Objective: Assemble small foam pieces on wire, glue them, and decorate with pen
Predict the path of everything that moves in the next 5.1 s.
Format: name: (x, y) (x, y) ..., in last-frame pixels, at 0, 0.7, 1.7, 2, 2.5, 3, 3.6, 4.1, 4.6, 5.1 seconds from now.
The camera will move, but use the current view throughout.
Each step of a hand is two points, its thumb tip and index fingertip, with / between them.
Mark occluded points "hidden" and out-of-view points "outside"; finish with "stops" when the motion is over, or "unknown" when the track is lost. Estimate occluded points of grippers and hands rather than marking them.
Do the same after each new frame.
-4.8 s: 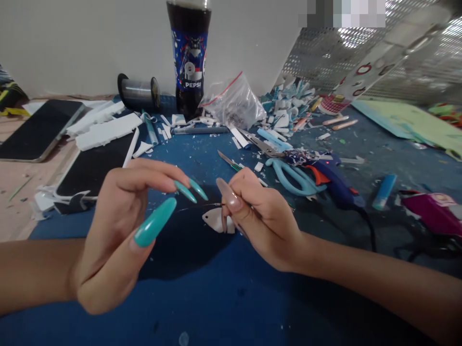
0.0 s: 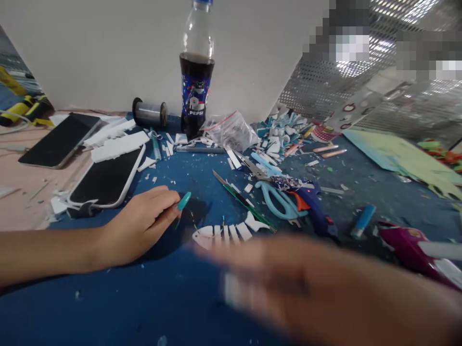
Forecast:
thin wire strand with small metal fitting: (193, 221) (194, 239) (187, 315) (192, 314) (194, 312) (195, 312) (200, 201) stops
left hand: (179, 203)/(168, 220) (172, 223)/(161, 247) (162, 327)/(145, 333) (176, 314)/(149, 329) (182, 309)/(150, 324) (184, 301)/(151, 319) (145, 202)/(173, 185) (191, 198)/(189, 199) (187, 194)/(186, 201) (182, 191)/(182, 202)

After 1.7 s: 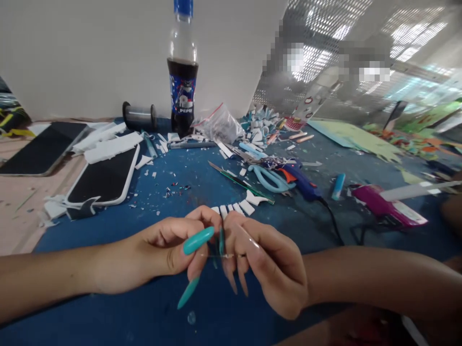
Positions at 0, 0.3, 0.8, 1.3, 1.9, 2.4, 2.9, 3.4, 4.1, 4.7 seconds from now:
thin wire strand with small metal fitting: (222, 256) (227, 254) (228, 253) (229, 252) (208, 176) (207, 180) (205, 180) (205, 181) (199, 185) (212, 193)
left hand: (209, 254)/(185, 284) (217, 245)/(188, 280) (222, 237)/(189, 275) (222, 232)/(189, 270) (161, 175)/(182, 164) (198, 177)/(196, 180) (194, 175)/(193, 182) (188, 173)/(190, 183) (187, 169)/(181, 184) (193, 173)/(184, 189)
right hand: (248, 244)/(247, 280) (245, 245)/(249, 279) (244, 244)/(250, 276) (244, 244)/(250, 277) (213, 170)/(222, 195) (204, 171)/(213, 193) (205, 172)/(209, 195) (203, 175)/(208, 196) (211, 175)/(210, 184) (249, 173)/(250, 169)

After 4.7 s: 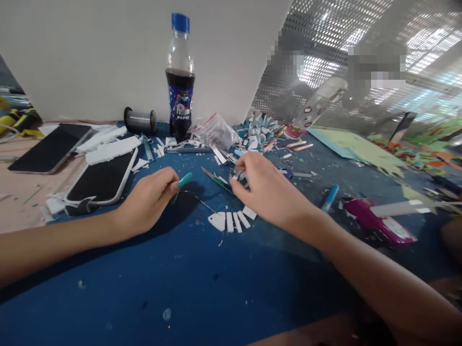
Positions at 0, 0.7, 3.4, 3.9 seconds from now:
thin wire strand with small metal fitting: (198, 199) (197, 196) (174, 182) (176, 182)
light blue scissors: (240, 173) (240, 173) (211, 220) (211, 218)
left hand: (180, 180)/(172, 194) (177, 178)/(168, 191) (170, 167)/(164, 184) (174, 168)/(170, 183)
right hand: (235, 182)/(237, 178) (290, 192)/(299, 197) (223, 220)/(207, 256) (217, 223)/(210, 251)

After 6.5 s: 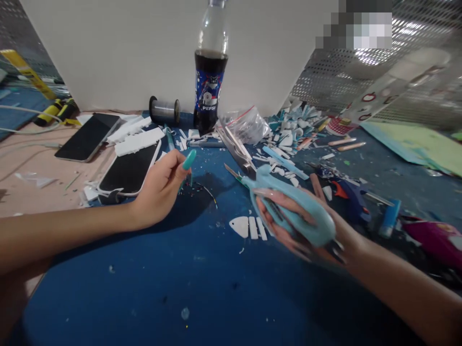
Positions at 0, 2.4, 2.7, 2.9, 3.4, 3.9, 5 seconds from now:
thin wire strand with small metal fitting: (206, 190) (209, 194) (209, 190) (213, 194) (218, 197) (175, 171) (180, 197)
light blue scissors: (266, 189) (264, 175) (265, 176) (265, 177) (278, 184) (266, 215) (268, 225)
left hand: (187, 161)/(185, 175) (189, 190)/(201, 183) (192, 180)/(206, 180) (199, 171)/(207, 179) (208, 179)/(222, 185) (204, 167)/(192, 167) (200, 198)/(201, 189)
right hand: (262, 190)/(262, 214) (270, 184)/(278, 186) (269, 184)/(278, 185) (270, 184)/(279, 185) (269, 180)/(271, 198) (286, 217)/(254, 244) (268, 261)/(279, 254)

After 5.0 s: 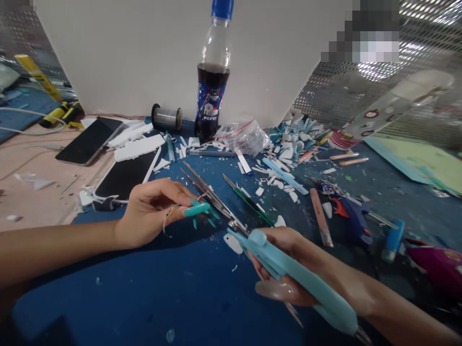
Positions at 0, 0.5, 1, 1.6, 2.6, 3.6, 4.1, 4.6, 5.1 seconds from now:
thin wire strand with small metal fitting: (170, 212) (168, 214) (168, 214) (168, 215) (177, 217) (226, 216) (286, 200) (313, 176) hidden
white segmented foam fish: (240, 242) (240, 242) (240, 242) (240, 242) (240, 242) (240, 242) (240, 242) (240, 242) (279, 246)
light blue scissors: (260, 246) (260, 247) (258, 246) (258, 247) hidden (264, 197) (271, 203) (271, 203) (265, 197)
left hand: (191, 214)/(192, 205) (190, 215)/(191, 205) (192, 217)/(192, 207) (191, 216)/(194, 208) (198, 218)/(203, 214) (211, 225)/(242, 195) (264, 228)/(258, 179) (275, 227)/(277, 212) (279, 260)/(258, 233)
right hand: (255, 290)/(270, 278) (282, 284)/(269, 275) (264, 279)/(269, 272) (258, 270)/(268, 267) unknown

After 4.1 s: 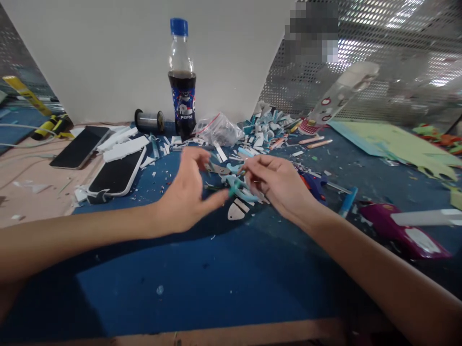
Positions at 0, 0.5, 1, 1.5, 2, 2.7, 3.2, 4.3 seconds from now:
thin wire strand with small metal fitting: (243, 171) (266, 152) hidden hidden hidden hidden hidden (197, 188)
white segmented foam fish: (241, 206) (241, 206) (251, 215) (248, 215) (235, 223) (239, 207) (219, 214) (213, 215)
light blue scissors: (235, 179) (235, 179) (235, 176) (229, 178) (227, 184) (240, 167) (235, 167) (235, 167)
left hand: (227, 194)/(219, 157) (243, 197)/(245, 186) (252, 226)/(236, 209) (243, 214)/(232, 211) (231, 226)/(216, 217) (217, 210)/(220, 198) (190, 202)/(208, 200) (195, 206)/(203, 195)
right hand: (241, 159)/(247, 173) (267, 142)/(266, 154) (250, 166)/(246, 170) (233, 172)/(238, 164) (225, 173)/(229, 166) (222, 162)/(225, 156) (240, 150)/(240, 154) (198, 179)/(202, 191)

